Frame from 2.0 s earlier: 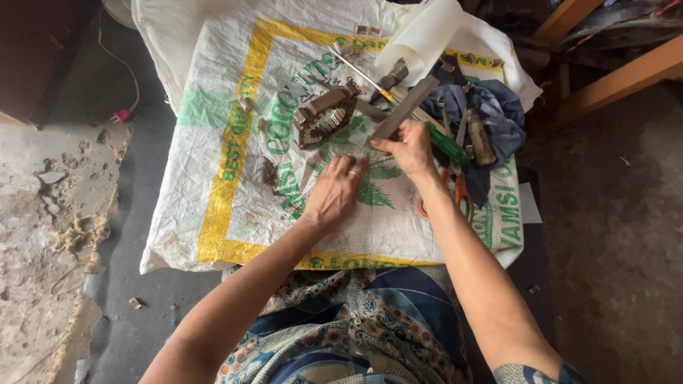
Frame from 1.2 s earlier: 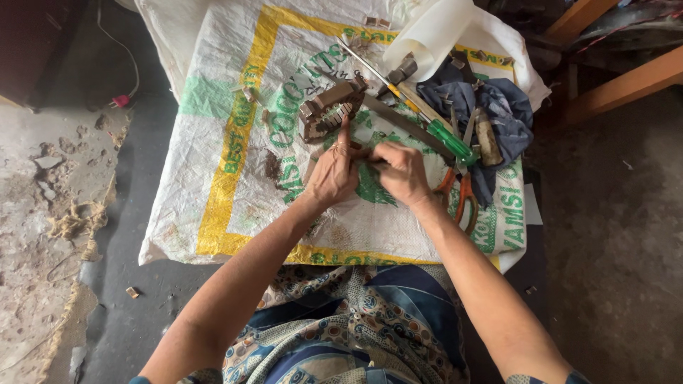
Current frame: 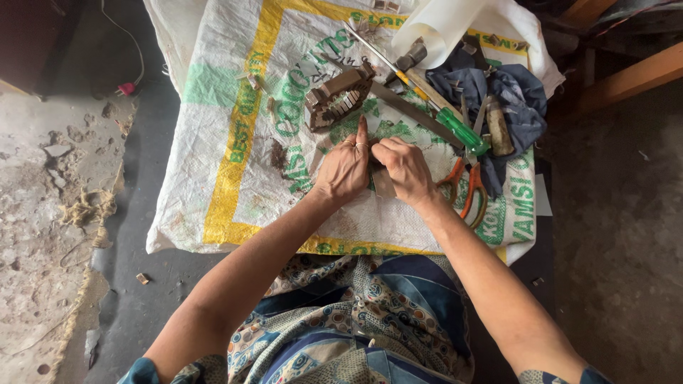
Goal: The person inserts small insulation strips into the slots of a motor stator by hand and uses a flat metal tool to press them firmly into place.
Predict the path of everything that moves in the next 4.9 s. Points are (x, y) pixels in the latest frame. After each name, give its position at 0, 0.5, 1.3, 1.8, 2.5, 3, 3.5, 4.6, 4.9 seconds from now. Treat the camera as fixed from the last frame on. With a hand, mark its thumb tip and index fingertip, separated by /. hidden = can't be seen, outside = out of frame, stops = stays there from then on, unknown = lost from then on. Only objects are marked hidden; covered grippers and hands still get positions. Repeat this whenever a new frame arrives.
flat grey metal tool: (381, 179) (411, 120) (414, 114) stops
left hand: (359, 161)/(354, 115) (346, 157)/(355, 112) (360, 153)/(358, 137) (358, 150)/(356, 142) (357, 149)/(357, 142) (358, 149)/(356, 146) (361, 155)/(357, 137) (353, 152)/(355, 149) (351, 153)/(352, 150)
right hand: (371, 163)/(385, 164) (400, 156)/(408, 141) (372, 148)/(370, 137) (373, 152)/(367, 135) (372, 159)/(366, 139) (367, 159)/(363, 142) (370, 155)/(365, 143) (358, 165)/(360, 152) (354, 158)/(354, 152)

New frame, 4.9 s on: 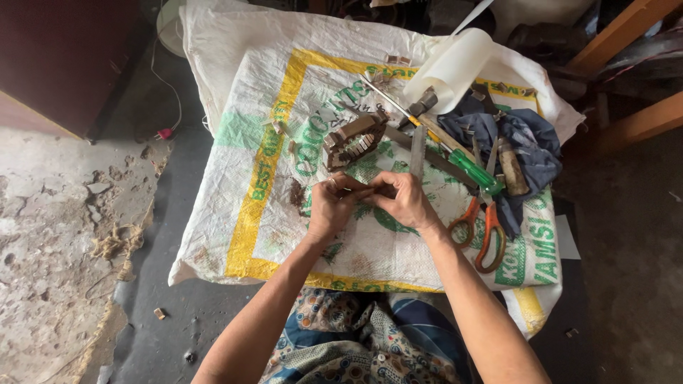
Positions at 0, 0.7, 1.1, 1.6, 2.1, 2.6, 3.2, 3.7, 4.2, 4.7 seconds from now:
left hand: (365, 192)/(365, 190) (333, 174)/(332, 168) (343, 171)/(330, 146) (341, 169)/(333, 152) (344, 169)/(335, 154) (346, 171)/(335, 156) stops
right hand: (367, 198)/(367, 192) (357, 169)/(356, 170) (357, 164)/(355, 164) (355, 164)/(357, 163) (355, 162)/(356, 164) (358, 163)/(360, 163) (362, 165)/(360, 161) (355, 160)/(358, 161) (357, 160)/(358, 161) (363, 164)/(359, 160)

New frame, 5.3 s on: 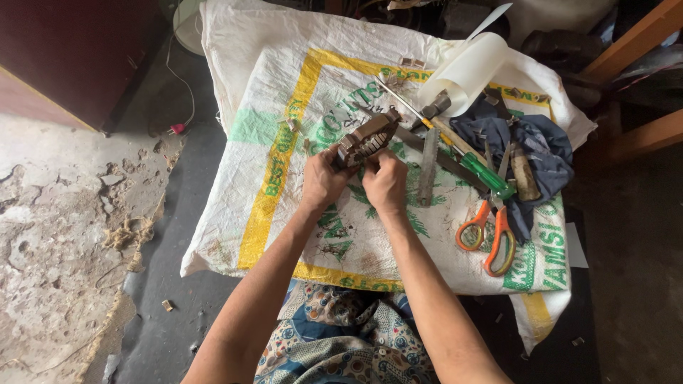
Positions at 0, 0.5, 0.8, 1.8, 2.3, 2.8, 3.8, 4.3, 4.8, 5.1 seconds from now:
brown slotted motor stator: (367, 140) (366, 139) (367, 139) (366, 139) (371, 142) (368, 146) (368, 146) (368, 146) (370, 147) (378, 130)
small white insulation strip: hidden hidden hidden hidden hidden (382, 172) (385, 176) (387, 179) (404, 171) (420, 163)
left hand: (357, 167)/(350, 156) (357, 167)/(347, 153) (357, 168)/(350, 158) (356, 171)/(348, 156) (358, 168)/(348, 160) (354, 173)/(324, 151) (372, 177)/(374, 184) (378, 138)/(433, 139) (360, 134)/(380, 144) (405, 127)/(386, 126)
right hand: (369, 158)/(368, 160) (369, 160)/(368, 159) (368, 165)/(365, 159) (373, 161)/(375, 160) (375, 167)/(376, 163) (380, 170)/(385, 165) (378, 185)/(375, 178) (386, 182)/(389, 177) (402, 176)/(406, 175) (417, 166)/(421, 167)

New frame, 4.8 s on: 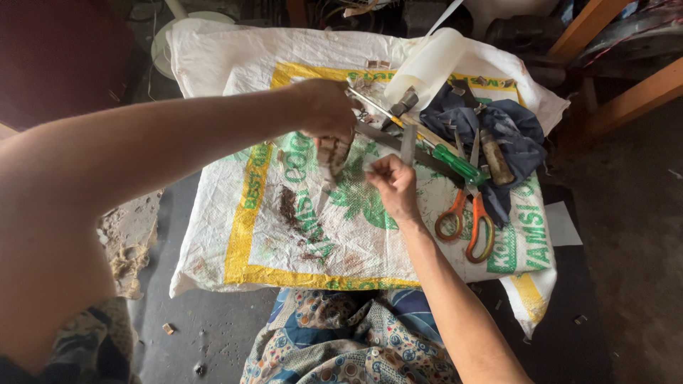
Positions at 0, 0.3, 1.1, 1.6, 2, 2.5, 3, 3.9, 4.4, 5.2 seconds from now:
brown slotted motor stator: (333, 147) (340, 131) (336, 141) stops
small white insulation strip: (368, 167) (382, 158) hidden hidden hidden hidden hidden hidden hidden hidden
left hand: (320, 135)/(340, 143) (362, 124)/(347, 126) (300, 136)/(309, 165) (334, 167)/(320, 161) (333, 166)/(316, 164) (333, 168)/(323, 169) stops
right hand: (367, 172)/(371, 171) (381, 161)/(384, 162) (347, 153)/(346, 157) (346, 151)/(348, 153) (341, 154)/(347, 152) (338, 164)/(345, 155) (346, 157)/(350, 157) (339, 155)/(343, 158) (341, 160)/(341, 158) (342, 160)/(343, 160)

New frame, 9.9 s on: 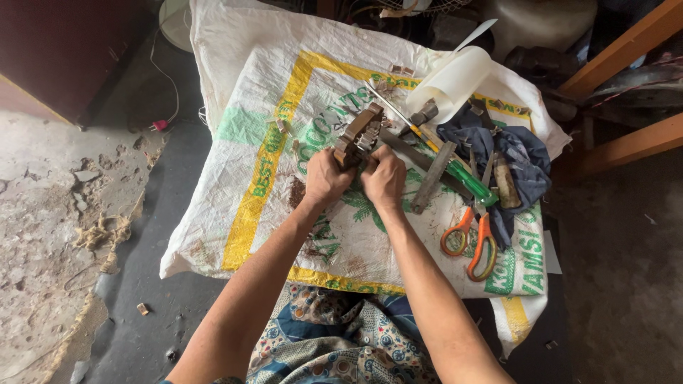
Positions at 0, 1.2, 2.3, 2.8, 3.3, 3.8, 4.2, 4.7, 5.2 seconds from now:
right hand: (369, 156)/(373, 163) (375, 157)/(376, 158) (372, 160)/(372, 156) (370, 154)/(371, 156) (369, 159)/(372, 159) (377, 160)/(372, 150) (370, 154)/(369, 153) (389, 147)/(386, 147) (373, 167)/(372, 166)

